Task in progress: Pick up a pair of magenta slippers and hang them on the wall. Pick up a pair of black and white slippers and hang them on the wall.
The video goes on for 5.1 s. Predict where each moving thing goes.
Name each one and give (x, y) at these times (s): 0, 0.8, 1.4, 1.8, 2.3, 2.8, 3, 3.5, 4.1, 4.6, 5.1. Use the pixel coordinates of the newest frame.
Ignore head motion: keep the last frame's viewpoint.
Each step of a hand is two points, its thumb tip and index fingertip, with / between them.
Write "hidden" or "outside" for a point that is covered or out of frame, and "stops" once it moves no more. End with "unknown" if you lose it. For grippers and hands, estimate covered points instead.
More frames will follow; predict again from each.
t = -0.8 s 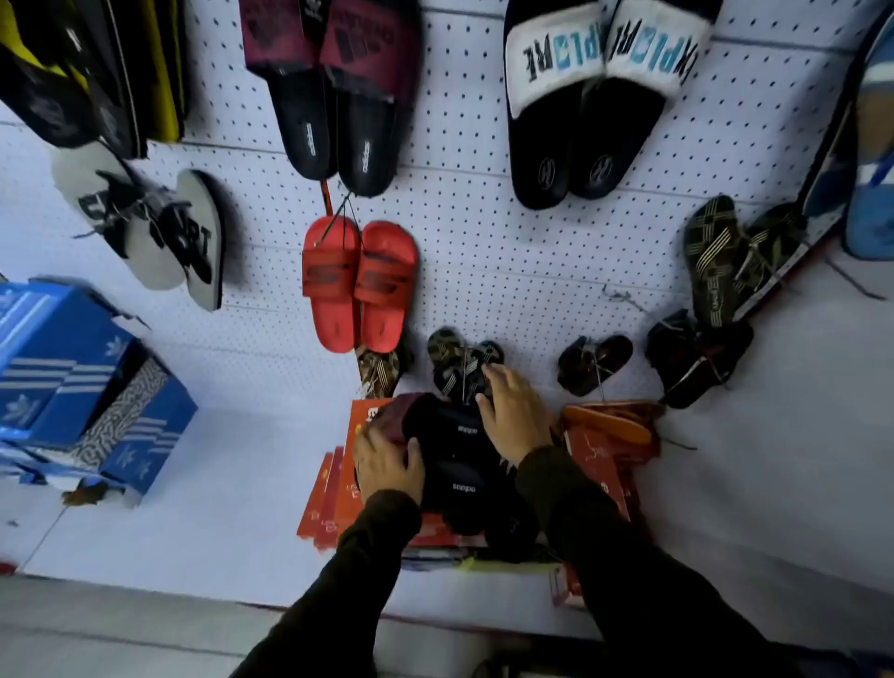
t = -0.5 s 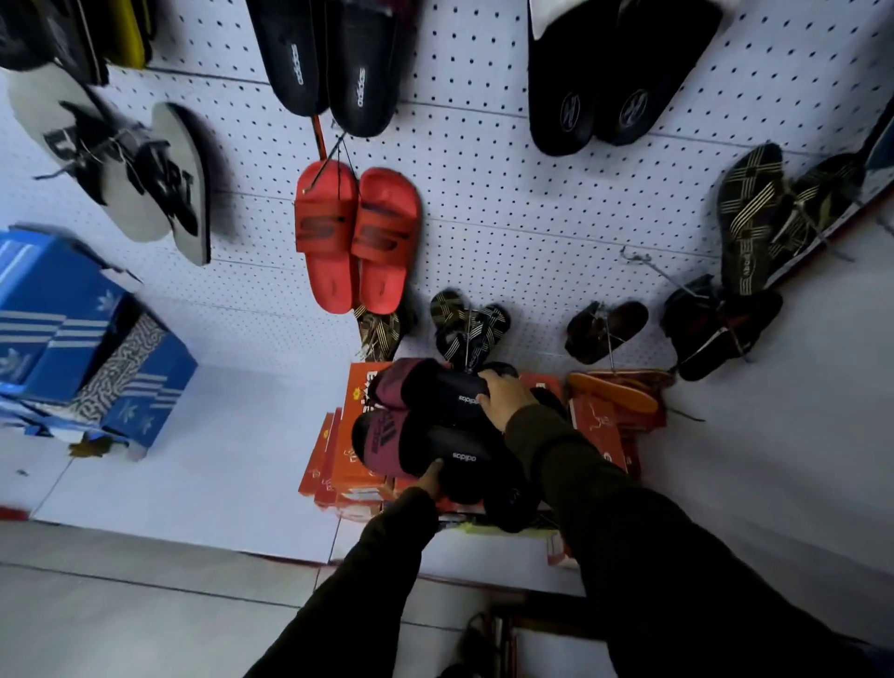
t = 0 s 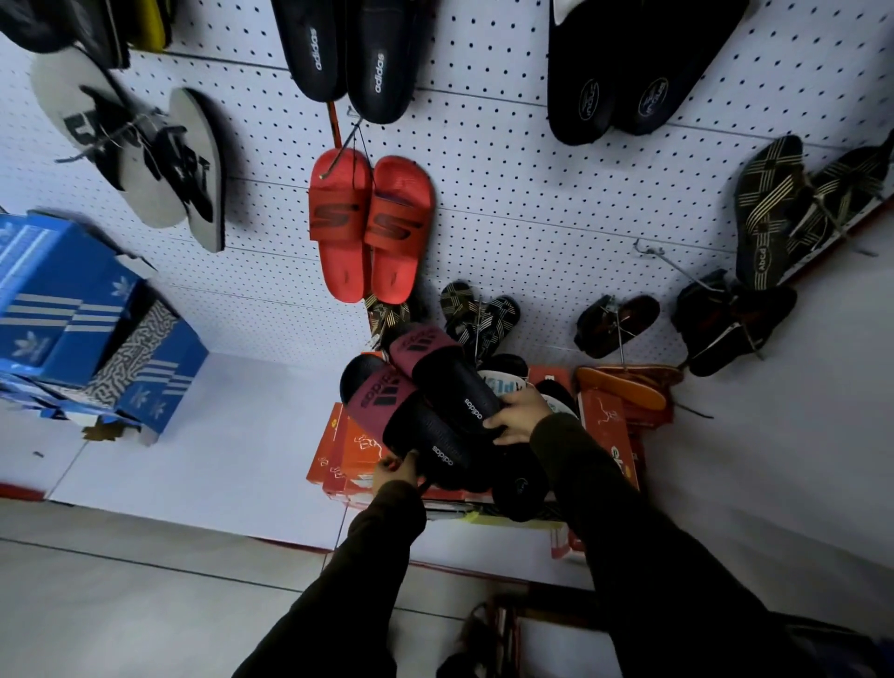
magenta and black Adidas slipper pair: (420, 408) (334, 108) outside outside outside stops
black and white Explore slipper pair: (528, 405) (528, 405) (528, 405) (528, 405) (528, 405) (521, 421) (523, 423) (561, 342) (767, 5) outside outside
left hand: (420, 452)/(412, 456) (274, 202)/(256, 175) outside (239, 89)/(231, 70) (397, 333)/(395, 326) (483, 449)/(462, 435) (482, 448)/(467, 450) (500, 386)/(490, 385) (575, 152)/(568, 138) (589, 88)/(569, 89) (669, 1)/outside
right hand: (486, 429)/(486, 413) (407, 251)/(436, 202) (358, 94)/(404, 41) (357, 147)/(391, 124) (473, 358)/(493, 341) (526, 494)/(550, 481) (530, 500)/(538, 484) (571, 429)/(584, 398) (709, 224)/(749, 173) (721, 158)/(756, 108) (775, 9)/outside

